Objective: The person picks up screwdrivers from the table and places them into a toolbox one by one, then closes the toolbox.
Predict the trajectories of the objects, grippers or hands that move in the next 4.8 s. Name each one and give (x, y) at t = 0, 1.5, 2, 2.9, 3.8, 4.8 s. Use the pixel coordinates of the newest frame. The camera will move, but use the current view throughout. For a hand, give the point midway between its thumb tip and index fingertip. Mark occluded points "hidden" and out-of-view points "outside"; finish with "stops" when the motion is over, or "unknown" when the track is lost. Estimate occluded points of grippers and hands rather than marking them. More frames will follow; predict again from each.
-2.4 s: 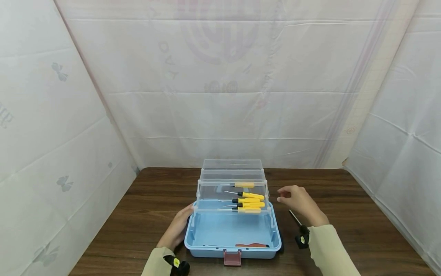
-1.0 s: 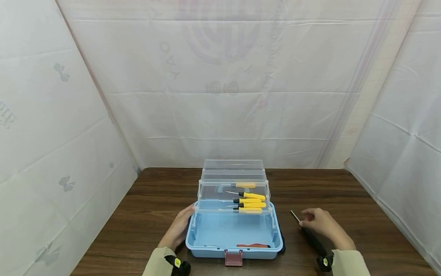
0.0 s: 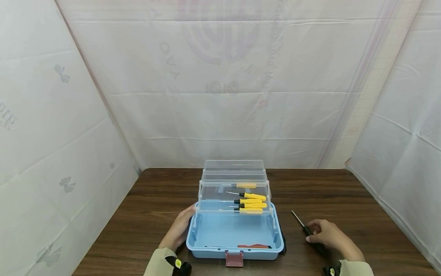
dark green-handled screwdriver: (309, 233) (306, 228) (303, 223) (297, 212) (290, 197) hidden
right hand: (303, 234) (302, 231) (300, 226) (293, 215) (287, 201) unknown

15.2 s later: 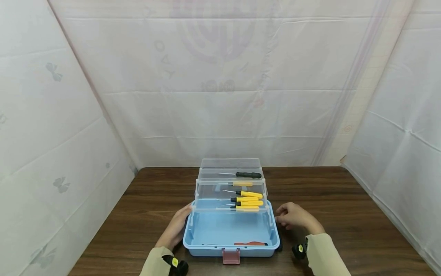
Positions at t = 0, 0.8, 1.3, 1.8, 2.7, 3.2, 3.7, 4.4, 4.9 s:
black-handled screwdriver: (279, 232) (279, 232) (279, 232) (279, 231) (280, 231) (281, 231) (281, 230) (282, 228) (284, 224)
right hand: (272, 219) (272, 225) (271, 226) (272, 228) (273, 227) (273, 227) (274, 226) (275, 225) (277, 223)

